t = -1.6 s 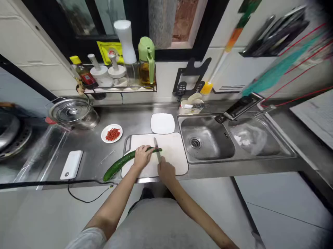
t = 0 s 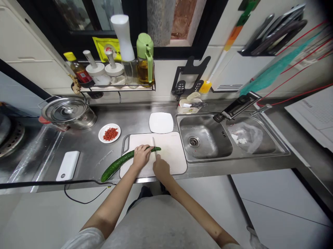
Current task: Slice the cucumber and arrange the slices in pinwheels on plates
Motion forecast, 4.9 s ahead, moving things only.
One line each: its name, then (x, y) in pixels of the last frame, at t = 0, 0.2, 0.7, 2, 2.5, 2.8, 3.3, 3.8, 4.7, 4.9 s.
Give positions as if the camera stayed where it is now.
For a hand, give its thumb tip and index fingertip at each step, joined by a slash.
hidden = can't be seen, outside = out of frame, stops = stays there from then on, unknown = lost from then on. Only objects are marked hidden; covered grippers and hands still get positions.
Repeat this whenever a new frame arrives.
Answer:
kitchen knife: (155, 151) (155, 149) hidden (166, 152) (177, 153) (178, 155) (171, 151) (159, 152) (150, 151) (150, 152)
long green cucumber: (127, 156) (127, 156) (127, 157) (123, 147) (123, 147) (123, 147) (122, 154) (120, 160) stops
cucumber end piece: hidden hidden (158, 146) (151, 122) (140, 120) (133, 119) (122, 118) stops
left hand: (150, 151)/(154, 147) (150, 151)/(154, 147) (150, 152)/(154, 147) (151, 123)/(149, 121) (124, 117)/(123, 116) (125, 115)/(124, 114) (148, 152)/(150, 145) (143, 154)/(145, 147) (142, 154)/(148, 148) (142, 154)/(148, 149)

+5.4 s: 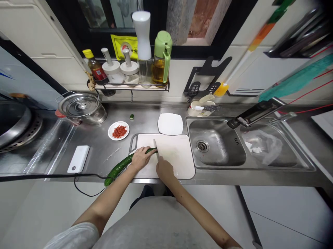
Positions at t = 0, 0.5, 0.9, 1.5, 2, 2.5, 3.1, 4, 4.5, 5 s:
kitchen knife: (157, 152) (156, 150) (156, 148) (162, 148) (172, 157) (174, 162) (160, 152) (158, 154) (158, 155) (156, 152)
thin cucumber slice: hidden hidden hidden hidden (164, 149) (161, 142) stops
left hand: (150, 155)/(156, 150) (150, 155)/(156, 150) (150, 155)/(155, 150) (148, 148)/(150, 140) (165, 149)/(165, 148) (161, 142)/(161, 141) (152, 153)/(156, 150) stops
right hand: (160, 162)/(160, 160) (159, 160)/(158, 157) (158, 157)/(157, 154) (172, 158)/(168, 152) (179, 160)/(173, 152) (185, 169)/(182, 161) (165, 162)/(165, 158) (162, 165)/(162, 162) (162, 166)/(161, 163) (159, 162)/(159, 160)

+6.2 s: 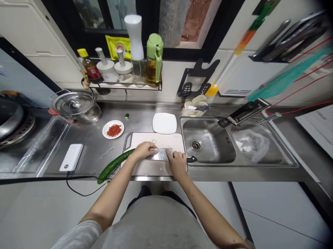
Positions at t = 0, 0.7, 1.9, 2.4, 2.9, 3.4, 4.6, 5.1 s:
kitchen knife: (164, 155) (168, 162) (152, 149) (152, 151) (151, 151) (150, 149) (165, 153) (164, 160)
thin cucumber slice: (157, 150) (158, 142) stops
left hand: (157, 151)/(157, 149) (157, 141)/(157, 141) (146, 150)/(149, 148) (146, 149)/(149, 148) (146, 149)/(149, 148) (146, 149)/(149, 148) (158, 147)/(159, 143) (159, 148)/(159, 148)
right hand: (171, 158)/(167, 149) (180, 169)/(176, 160) (156, 159)/(155, 157) (155, 161)/(155, 160) (154, 161)/(154, 160) (153, 159)/(152, 157) (172, 156)/(169, 147) (172, 164)/(169, 155)

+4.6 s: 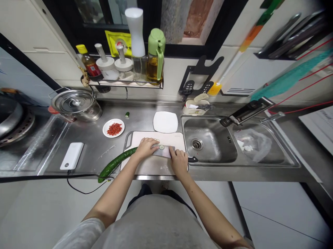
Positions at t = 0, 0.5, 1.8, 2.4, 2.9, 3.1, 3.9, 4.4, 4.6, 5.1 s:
kitchen knife: (165, 152) (165, 160) (161, 150) (152, 148) (152, 152) (153, 152) (150, 148) (152, 146) (157, 147) (163, 154)
left hand: (159, 146)/(159, 143) (160, 147)/(160, 147) (147, 148)/(149, 147) (146, 149)/(149, 147) (146, 148)/(149, 147) (146, 148)/(149, 147) (146, 148)/(149, 147) (146, 147)/(148, 144) (141, 140)/(142, 135) (157, 149)/(157, 147)
right hand: (173, 156)/(170, 147) (173, 163)/(170, 155) (164, 157)/(164, 159) (155, 156)/(155, 156) (156, 162)/(156, 162) (156, 161)/(156, 162) (153, 157)/(152, 156) (156, 154)/(156, 153) (166, 155)/(164, 151) (170, 157)/(167, 150)

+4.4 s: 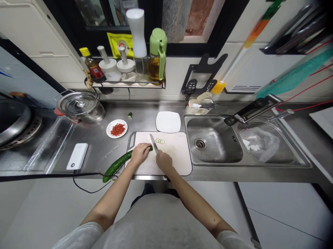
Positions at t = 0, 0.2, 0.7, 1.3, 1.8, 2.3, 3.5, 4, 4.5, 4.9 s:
kitchen knife: (155, 147) (161, 147) (167, 154) (169, 161) (170, 160) (162, 149) (156, 153) (155, 151) (153, 148) (152, 147)
thin cucumber slice: hidden hidden (159, 149) (165, 143) stops
left hand: (149, 147)/(151, 144) (144, 141)/(145, 136) (160, 149)/(161, 148) (165, 141)/(165, 142) (163, 137)/(163, 137) (150, 148)/(151, 146) stops
right hand: (160, 154)/(159, 153) (169, 155)/(167, 151) (173, 157)/(170, 150) (179, 166)/(177, 158) (180, 166)/(177, 158) (166, 158)/(166, 159) (160, 163)/(160, 163) (159, 161)/(158, 161) (157, 158)/(156, 158) (156, 156)/(155, 156)

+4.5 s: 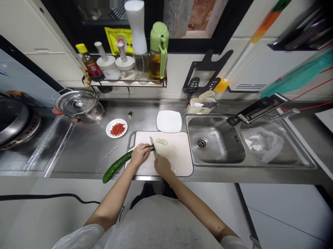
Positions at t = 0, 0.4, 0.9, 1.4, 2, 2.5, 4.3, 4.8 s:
kitchen knife: (153, 149) (153, 147) (165, 151) (170, 157) (175, 161) (173, 154) (160, 149) (160, 150)
left hand: (150, 150)/(153, 148) (150, 150)/(153, 148) (149, 138)/(149, 134) (165, 148)/(165, 147) (163, 139)/(164, 138) (147, 143)/(148, 141) (144, 195)/(145, 196) (146, 195)/(146, 192)
right hand: (157, 159)/(157, 158) (156, 157)/(156, 156) (176, 158)/(173, 153) (179, 161)/(176, 153) (185, 166)/(183, 158) (183, 162)/(181, 156) (164, 158)/(163, 156) (163, 158)/(163, 157)

